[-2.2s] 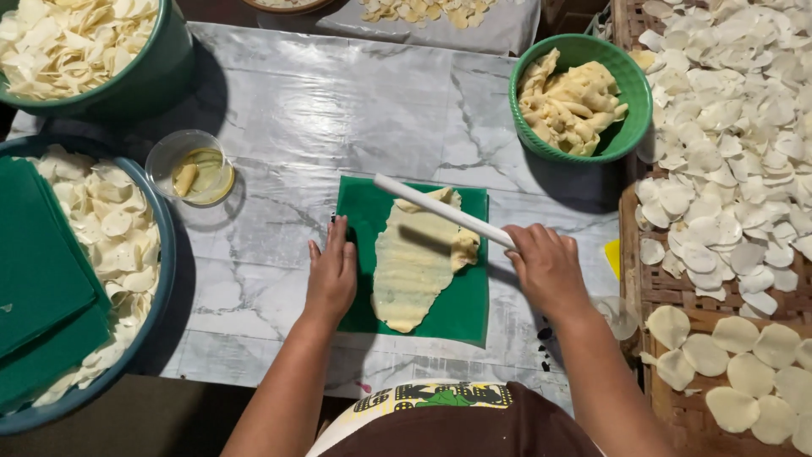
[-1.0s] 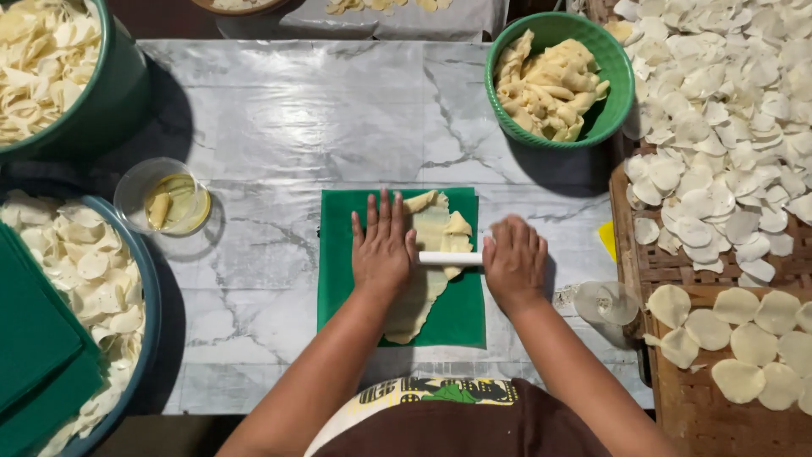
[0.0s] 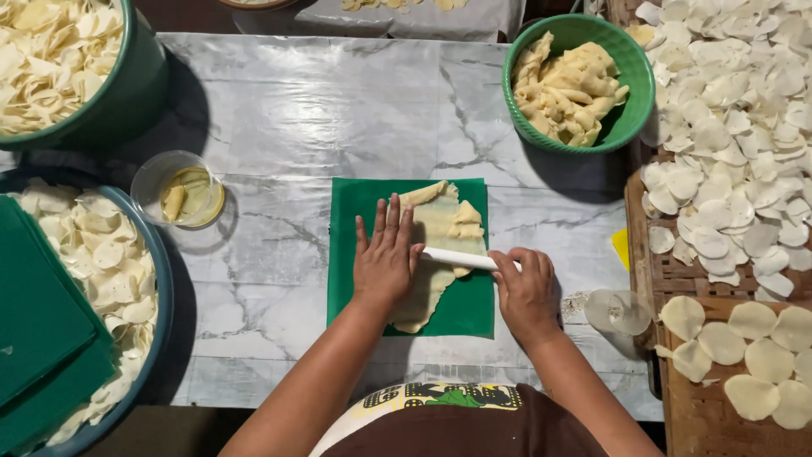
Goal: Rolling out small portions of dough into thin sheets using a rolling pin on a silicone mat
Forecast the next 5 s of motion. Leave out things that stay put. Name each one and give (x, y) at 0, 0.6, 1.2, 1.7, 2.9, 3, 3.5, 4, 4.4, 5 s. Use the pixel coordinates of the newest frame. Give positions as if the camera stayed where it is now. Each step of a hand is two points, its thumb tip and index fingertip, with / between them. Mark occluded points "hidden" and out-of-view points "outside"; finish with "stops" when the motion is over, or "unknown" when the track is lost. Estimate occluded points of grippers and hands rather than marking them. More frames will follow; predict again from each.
white rolling pin: (447, 256) (438, 231) (440, 241) (443, 245) (441, 216) (443, 232) (437, 215) (434, 201) (432, 199) (443, 221)
left hand: (423, 248)/(410, 207) (417, 213)/(407, 180) (413, 222)/(407, 185) (418, 240)/(408, 202) (415, 190)/(397, 152) (413, 224)/(400, 186) (409, 166)/(391, 135) (407, 165)/(392, 135) (407, 163)/(390, 132) (418, 197)/(403, 164)
right hand: (494, 274)/(492, 253) (494, 242)/(485, 229) (479, 260)/(489, 221) (472, 259)/(499, 222) (474, 215)/(495, 181) (478, 254)/(496, 216) (462, 204)/(489, 166) (446, 184)/(476, 152) (446, 189)/(476, 152) (496, 231)/(496, 215)

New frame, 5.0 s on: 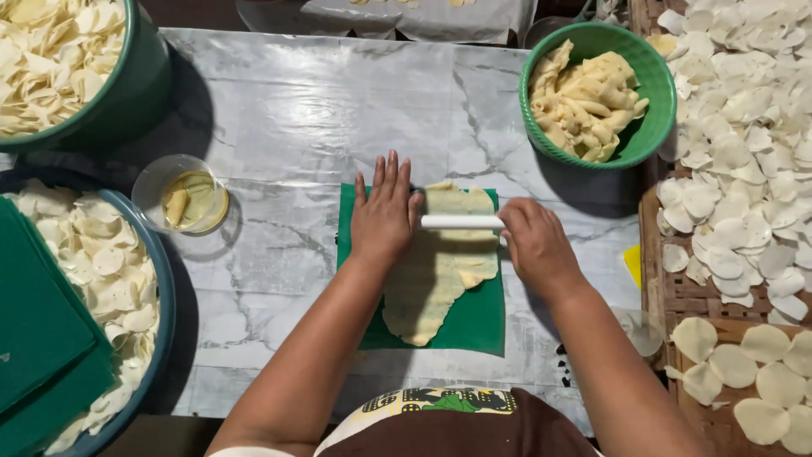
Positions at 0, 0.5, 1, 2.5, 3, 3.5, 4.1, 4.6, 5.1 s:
white rolling pin: (447, 222) (453, 252) (459, 270) (460, 349) (427, 244) (424, 215) (425, 196) (426, 173) (419, 177)
left hand: (422, 197)/(407, 163) (423, 229)/(406, 188) (424, 240)/(409, 200) (425, 346)/(422, 311) (406, 244)/(392, 207) (413, 165)/(397, 129) (412, 148)/(395, 114) (412, 152)/(400, 121) (361, 222)/(349, 185)
right hand: (500, 234)/(501, 218) (485, 242)/(502, 209) (487, 252)/(509, 215) (519, 360)/(503, 339) (444, 266)/(464, 222) (445, 186)/(463, 150) (438, 175)/(456, 142) (433, 184)/(460, 144) (470, 203)/(463, 185)

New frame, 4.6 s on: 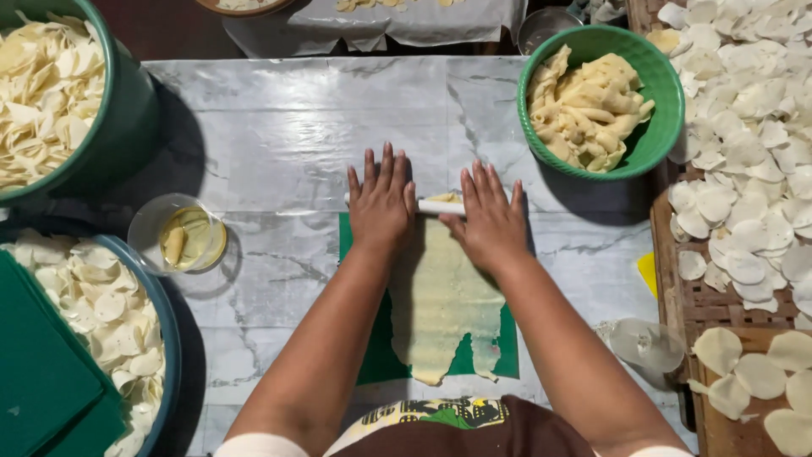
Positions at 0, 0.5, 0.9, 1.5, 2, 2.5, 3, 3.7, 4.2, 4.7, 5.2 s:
white rolling pin: (431, 207) (425, 209) (513, 235) (560, 236) (560, 236) (560, 236) (556, 232) (444, 227) (429, 222) (420, 232) (419, 232)
elongated lump of dough: hidden hidden hidden hidden (604, 95) (384, 241) (345, 280) stops
left hand: (415, 185)/(401, 154) (369, 259)/(354, 222) (371, 252)/(353, 218) (374, 257)/(355, 223) (373, 255)/(357, 221) (373, 255)/(362, 222) (380, 258)/(378, 228) (332, 257)/(320, 224) (385, 218)/(380, 193) (373, 212)/(361, 173) (376, 201)/(362, 168)
right hand: (439, 217)/(464, 172) (480, 230)/(471, 213) (543, 298)/(549, 278) (597, 113)/(596, 98) (584, 96)/(602, 79) (394, 246)/(399, 219) (529, 253)/(538, 223) (481, 244)/(466, 226) (462, 232)/(449, 213) (422, 237)/(448, 196) (445, 243)/(438, 226)

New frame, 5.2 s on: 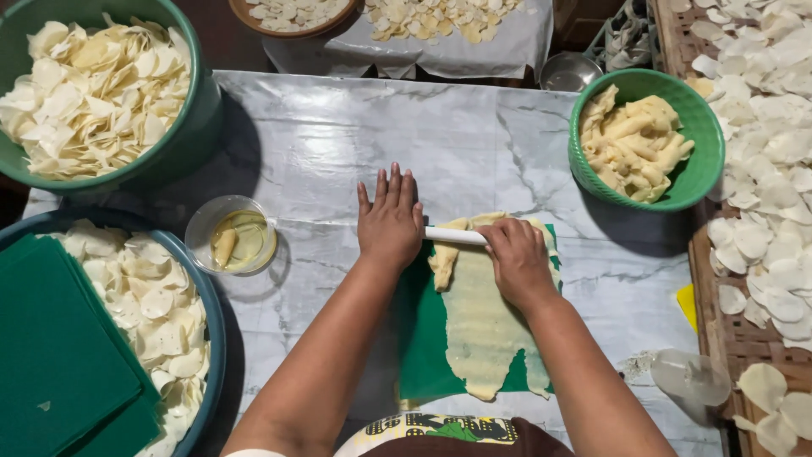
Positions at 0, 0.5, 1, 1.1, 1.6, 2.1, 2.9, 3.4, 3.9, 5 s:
white rolling pin: (463, 236) (444, 234) (439, 238) (445, 244) (443, 255) (453, 266) (451, 235) (450, 250) (449, 257) (439, 266)
left hand: (422, 205)/(408, 174) (409, 198)/(390, 164) (414, 198)/(394, 167) (413, 213)/(394, 180) (409, 220)/(393, 189) (411, 243)/(394, 208) (408, 208)/(398, 173) (406, 222)/(394, 186) (408, 240)/(396, 203) (400, 225)/(382, 189)
right hand: (485, 248)/(479, 231) (450, 224)/(476, 189) (449, 222)/(474, 180) (456, 246)/(466, 210) (457, 259)/(472, 219) (489, 276)/(474, 257) (461, 242)/(473, 201) (472, 261)/(469, 246) (455, 284)/(471, 239) (450, 245)/(470, 211)

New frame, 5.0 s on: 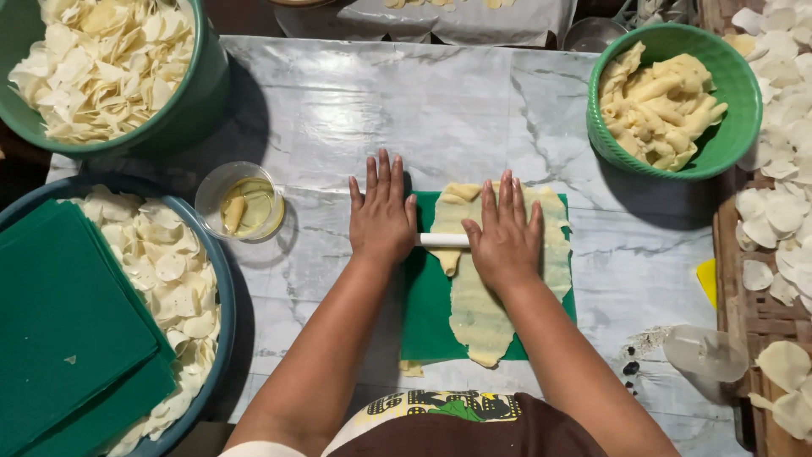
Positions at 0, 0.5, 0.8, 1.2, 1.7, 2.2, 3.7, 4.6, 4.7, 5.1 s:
white rolling pin: (452, 240) (452, 239) (460, 243) (465, 252) (464, 245) (464, 250) (455, 232) (448, 221) (445, 214) (448, 200)
left hand: (414, 197)/(397, 160) (415, 206)/(402, 171) (422, 222)/(407, 186) (421, 233)/(413, 199) (424, 227)/(414, 192) (421, 217)/(404, 179) (452, 309)/(433, 268) (420, 213)/(402, 177) (420, 213)/(403, 178) (406, 212)/(388, 184)
right hand: (464, 220)/(487, 186) (462, 232)/(480, 192) (492, 254)/(491, 226) (498, 264)/(489, 246) (475, 251)/(493, 211) (494, 220)/(509, 192) (454, 198)/(471, 157) (471, 228)/(495, 189) (467, 228)/(493, 188) (468, 212)/(486, 192)

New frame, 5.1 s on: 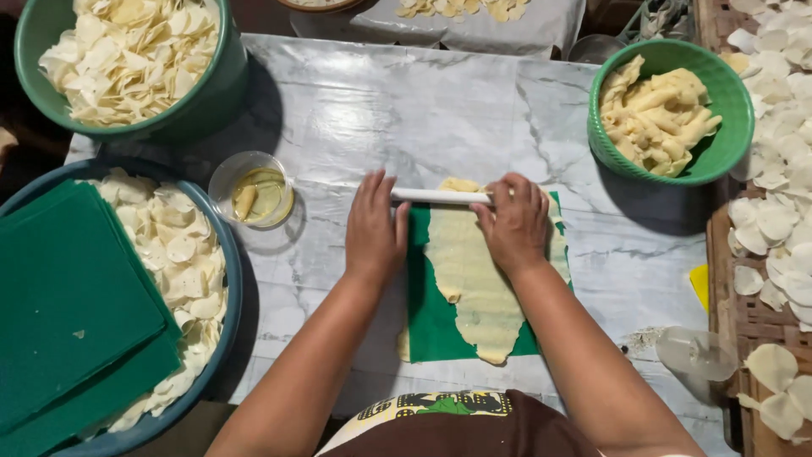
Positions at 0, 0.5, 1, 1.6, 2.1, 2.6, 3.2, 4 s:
white rolling pin: (450, 197) (458, 192) (578, 229) (578, 226) (568, 225) (488, 236) (469, 263) (473, 243)
green silicone mat: (490, 274) (485, 274) (503, 277) (501, 270) (485, 268) (495, 248) stops
flattened dough sheet: (486, 265) (486, 265) (509, 268) (508, 255) (494, 255) (502, 232) stops
small dough scrap: (403, 345) (401, 365) (431, 365) (468, 317) (464, 293) (464, 293) (464, 293) hidden
left hand: (409, 206)/(392, 178) (410, 350)/(400, 343) (432, 353)/(435, 325) (445, 300)/(459, 281) (424, 303)/(400, 262) (396, 250)/(369, 213) (437, 233)/(419, 193) (434, 231)/(424, 195)
right hand: (470, 209)/(489, 190) (496, 214)/(502, 203) (588, 283)/(602, 280) (585, 280)/(601, 278) (574, 280)/(585, 279) (538, 278)/(534, 256) (481, 272)/(493, 234) (510, 259)/(497, 238)

